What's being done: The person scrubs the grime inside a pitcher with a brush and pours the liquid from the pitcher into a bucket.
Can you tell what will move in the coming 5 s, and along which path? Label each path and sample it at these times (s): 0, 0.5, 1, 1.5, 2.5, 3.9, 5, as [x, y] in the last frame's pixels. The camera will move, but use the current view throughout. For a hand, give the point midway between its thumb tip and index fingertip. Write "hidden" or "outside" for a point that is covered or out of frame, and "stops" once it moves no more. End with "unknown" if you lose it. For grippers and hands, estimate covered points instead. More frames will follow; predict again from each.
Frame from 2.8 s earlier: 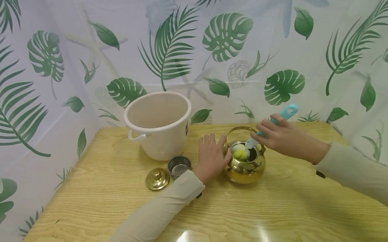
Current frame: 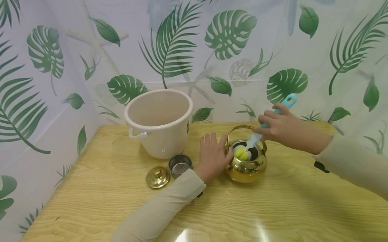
yellow sponge brush with blue handle: [262, 132] [266, 133] [273, 131] [278, 125] [292, 116] [318, 138] [328, 123]
right hand: [257, 134] [264, 130] [270, 127] [273, 121] [288, 112] [311, 136] [326, 124]

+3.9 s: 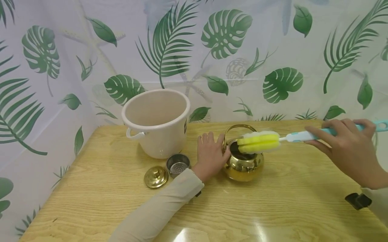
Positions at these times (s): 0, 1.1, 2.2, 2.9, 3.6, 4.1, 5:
yellow sponge brush with blue handle: [312, 135] [323, 121] [308, 130] [308, 136] [307, 138] [306, 141] [301, 144]
right hand: [305, 134] [320, 122] [303, 129] [301, 133] [307, 137] [306, 138] [302, 144]

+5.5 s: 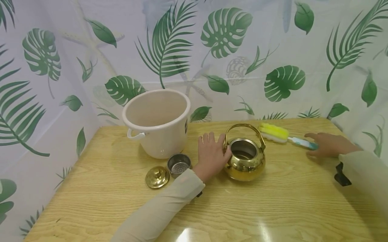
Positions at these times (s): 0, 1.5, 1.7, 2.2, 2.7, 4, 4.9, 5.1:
right hand: [301, 143] [258, 136] [255, 139] [256, 140] [261, 140] [263, 147] stops

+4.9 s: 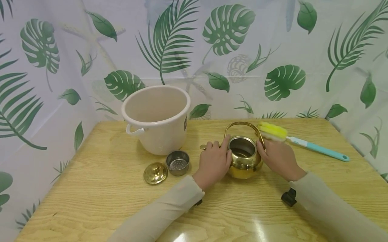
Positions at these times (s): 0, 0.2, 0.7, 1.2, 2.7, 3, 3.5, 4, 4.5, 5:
gold metal teapot: [243, 157] [243, 157] [243, 157] [243, 157] [242, 155] [242, 156] [244, 147] [236, 138] [223, 122] [201, 100]
left hand: [233, 140] [233, 140] [233, 141] [233, 141] [234, 152] [234, 152] [235, 147] [227, 140] [214, 126] [194, 107]
right hand: [262, 147] [262, 147] [259, 135] [255, 143] [258, 144] [256, 141] [258, 133] [244, 134] [235, 123] [216, 102]

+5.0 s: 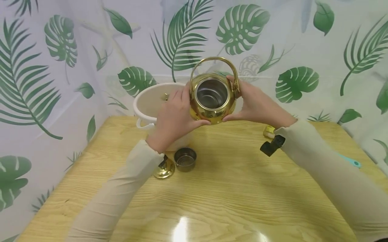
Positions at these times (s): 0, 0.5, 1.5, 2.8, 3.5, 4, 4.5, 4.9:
gold metal teapot: [212, 98] [186, 83] [167, 78] [163, 77] [163, 72] [163, 70] stops
left hand: [205, 105] [182, 94] [163, 92] [159, 91] [159, 86] stops
right hand: [227, 102] [205, 88] [189, 86] [185, 84] [185, 80] stops

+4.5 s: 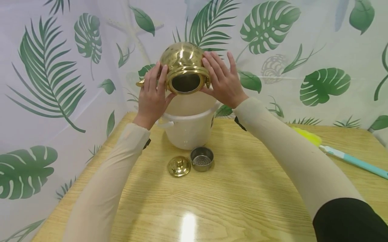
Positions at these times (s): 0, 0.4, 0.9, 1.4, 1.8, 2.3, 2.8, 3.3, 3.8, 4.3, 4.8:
gold metal teapot: [184, 68] [184, 67] [184, 65] [184, 63] [185, 62] [183, 60] [183, 57] [183, 55] [183, 54] stops

